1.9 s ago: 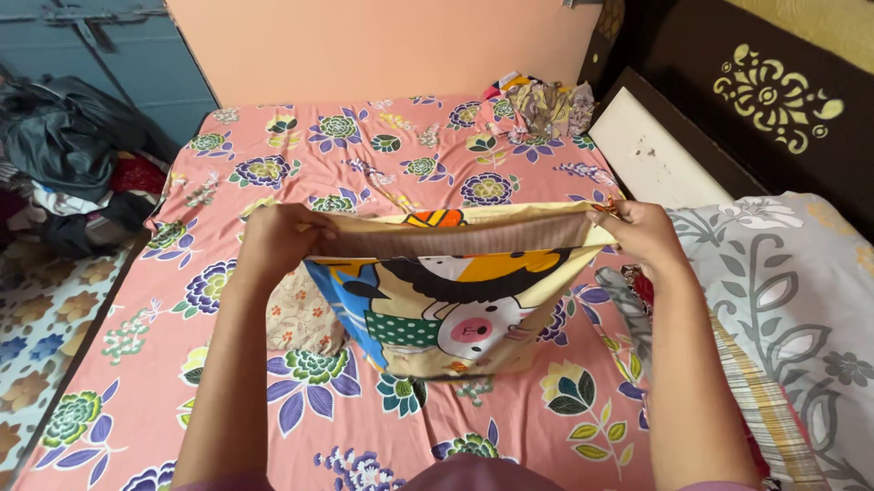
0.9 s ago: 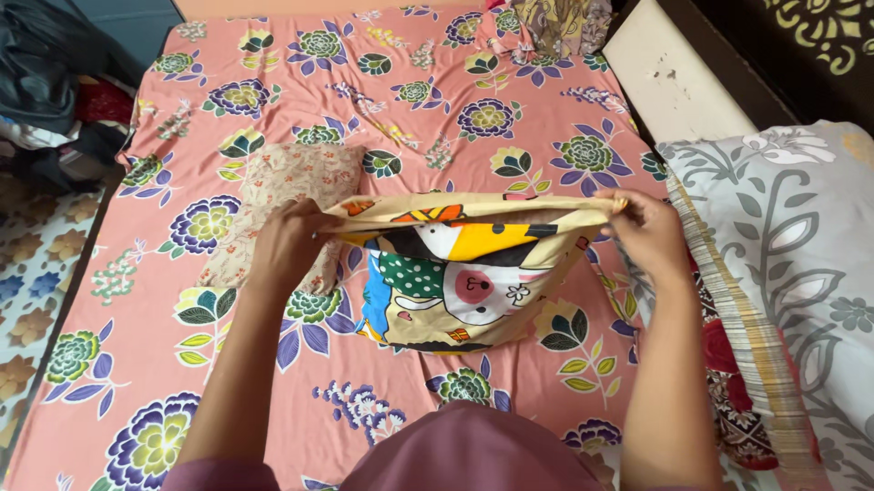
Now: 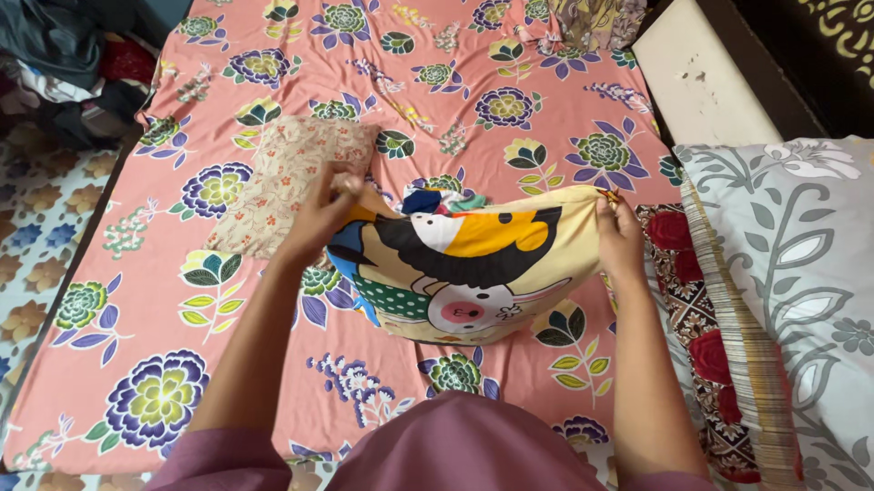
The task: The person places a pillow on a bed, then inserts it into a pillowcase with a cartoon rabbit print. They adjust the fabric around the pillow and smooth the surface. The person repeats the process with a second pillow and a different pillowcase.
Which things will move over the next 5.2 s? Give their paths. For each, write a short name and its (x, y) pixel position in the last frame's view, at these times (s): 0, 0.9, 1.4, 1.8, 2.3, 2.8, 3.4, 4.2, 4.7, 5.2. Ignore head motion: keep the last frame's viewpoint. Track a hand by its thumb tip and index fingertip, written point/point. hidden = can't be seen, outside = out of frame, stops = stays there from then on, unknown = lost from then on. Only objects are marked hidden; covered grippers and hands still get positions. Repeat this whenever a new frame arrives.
pillow in yellow cartoon rabbit pillowcase: (464, 267) (495, 246) (515, 244) (527, 238) (473, 256) (458, 251) (439, 256) (448, 246) stops
left hand: (357, 192)/(351, 176) (388, 205)/(381, 181) (509, 235)/(507, 222) (460, 253)/(449, 241) (403, 249)/(380, 213) (388, 276)/(386, 264) (353, 269)/(352, 259) (353, 250)/(348, 238) (350, 253)/(353, 242) (337, 243)/(339, 231)
right hand: (602, 203)/(596, 203) (636, 211)/(634, 206) (630, 198)/(633, 190) (639, 189)/(619, 187) (554, 244)/(567, 221) (486, 224)/(487, 191) (440, 257)/(437, 250) (562, 257)/(602, 240) (539, 247)/(561, 203) (562, 248)/(556, 233)

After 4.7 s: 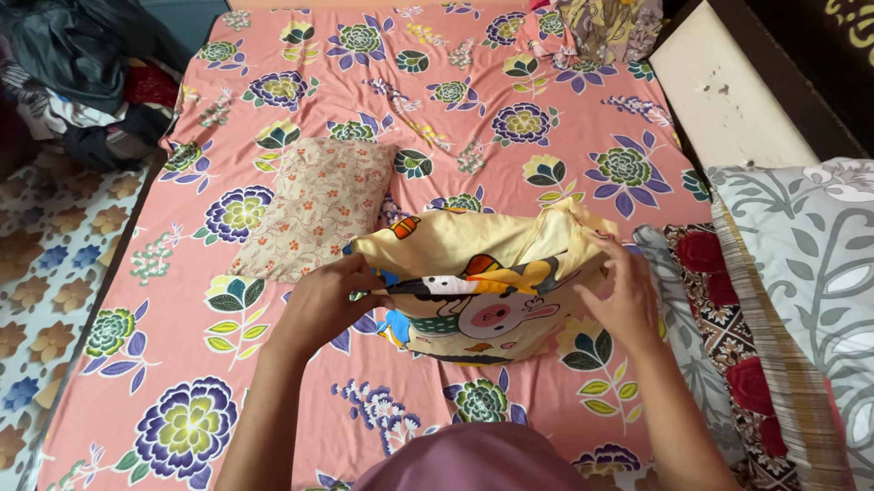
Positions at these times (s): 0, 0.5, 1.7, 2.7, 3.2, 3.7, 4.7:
pillow in yellow cartoon rabbit pillowcase: (478, 284) (476, 283) (494, 285) (495, 277) (497, 274) (499, 279) (511, 295)
left hand: (382, 303)/(384, 290) (367, 290)/(369, 276) (407, 242)/(410, 242) (425, 266)/(416, 220) (398, 228)/(402, 222) (410, 235)/(418, 213) (397, 224)/(412, 220)
right hand: (574, 287)/(599, 244) (599, 289)/(591, 272) (610, 288)/(609, 281) (588, 286)/(591, 276) (593, 288)/(595, 282) (602, 293)/(598, 275) (674, 289)/(657, 294)

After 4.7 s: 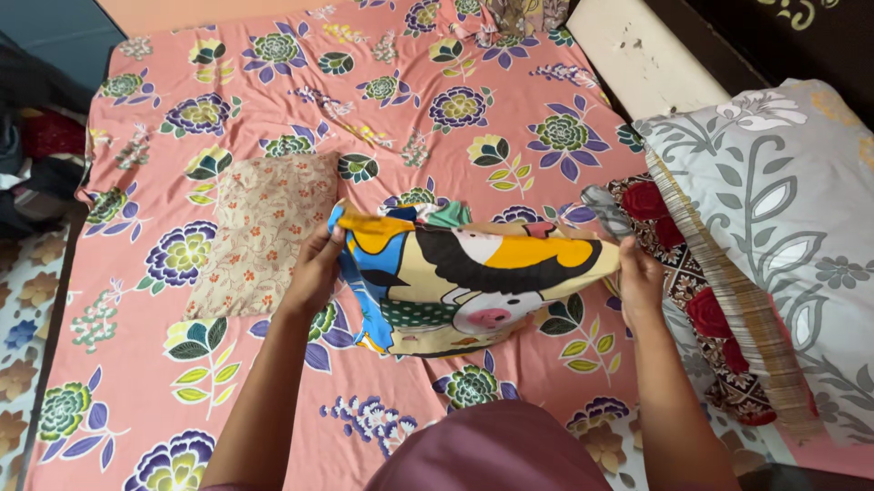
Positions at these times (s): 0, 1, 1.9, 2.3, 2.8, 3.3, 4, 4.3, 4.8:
pillow in yellow cartoon rabbit pillowcase: (471, 280) (456, 287) (437, 291) (437, 296) (443, 300) (431, 284) (459, 283) (443, 272) (439, 268)
left hand: (340, 231)/(356, 223) (320, 229)/(339, 235) (273, 247)/(290, 248) (279, 248)/(297, 249) (320, 262)/(321, 276) (313, 237)/(327, 238) (325, 241)/(334, 236) (355, 231)/(356, 220) (401, 268)/(385, 232)
right hand: (623, 242)/(609, 249) (581, 236)/(585, 252) (566, 274)/(577, 253) (577, 241)/(570, 242) (561, 252)/(555, 249) (502, 257)/(507, 234) (383, 238)/(380, 228) (371, 248)/(367, 229) (377, 238)/(375, 227)

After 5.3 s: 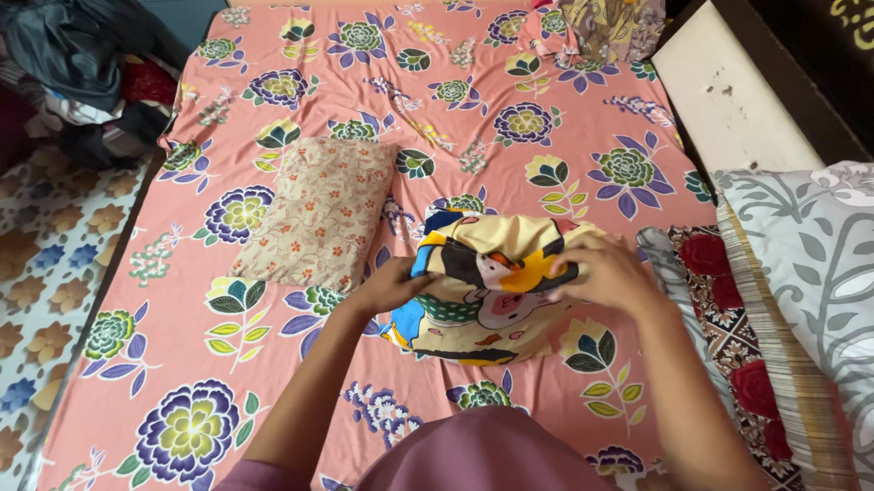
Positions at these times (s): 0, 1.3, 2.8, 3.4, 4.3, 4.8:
pillow in yellow cartoon rabbit pillowcase: (485, 289) (500, 292) (496, 292) (497, 301) (466, 288) (451, 274)
left hand: (435, 278)/(428, 280) (403, 239)/(417, 243) (430, 234)/(420, 217) (471, 259)/(485, 242) (380, 258)/(375, 252) (418, 274)/(408, 257)
right hand: (549, 304)/(546, 262) (623, 265)/(618, 258) (508, 301)/(530, 240) (517, 301)/(519, 244) (545, 267)/(555, 262) (476, 276)/(493, 258)

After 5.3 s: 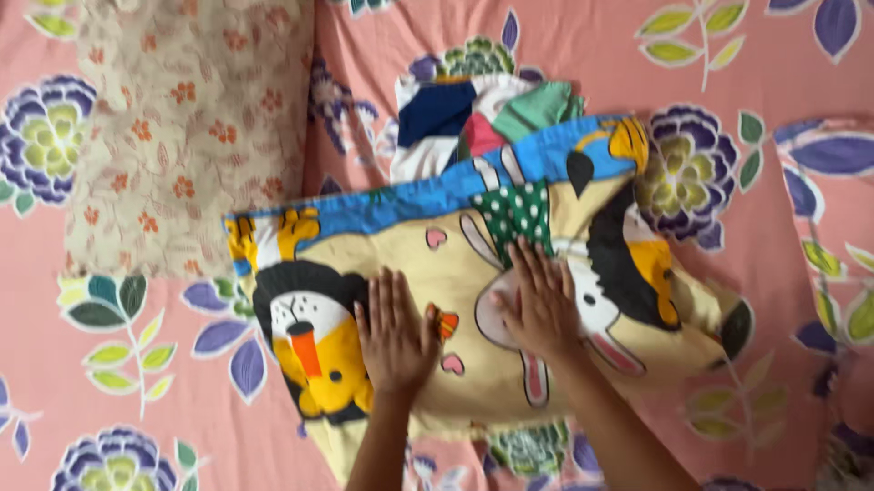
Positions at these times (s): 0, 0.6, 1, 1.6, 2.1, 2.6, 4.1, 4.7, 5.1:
pillow in yellow cartoon rabbit pillowcase: (467, 289) (457, 292) (455, 304) (491, 340) (493, 337) (510, 351) (527, 368) outside outside
left hand: (425, 310)/(389, 273) (328, 331)/(276, 319) (325, 346)/(298, 357) (380, 409)/(333, 382) (441, 311)/(394, 268) (391, 348)/(381, 334) (450, 407)/(401, 391) outside outside
right hand: (495, 291)/(519, 242) (520, 283)/(548, 239) (586, 353)/(616, 337) (570, 409)/(576, 418) (565, 423)/(561, 411) (608, 408)/(631, 390) (633, 437)/(659, 390) outside/(751, 474) outside

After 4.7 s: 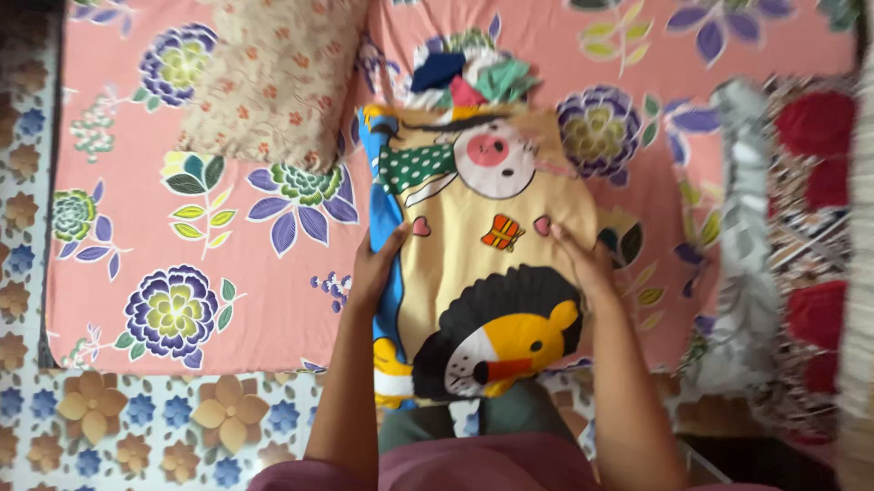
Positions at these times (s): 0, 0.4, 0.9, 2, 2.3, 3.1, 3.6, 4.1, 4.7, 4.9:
pillow in yellow cartoon rabbit pillowcase: (478, 248) (529, 347) (651, 459) outside outside outside outside outside hidden hidden
left hand: (400, 231)/(394, 223) (391, 315)/(379, 288) outside/(446, 372) outside outside outside outside outside outside outside
right hand: (556, 230)/(562, 236) (661, 285)/(657, 278) outside outside outside outside outside outside outside/(472, 485) (436, 394)/(417, 354)

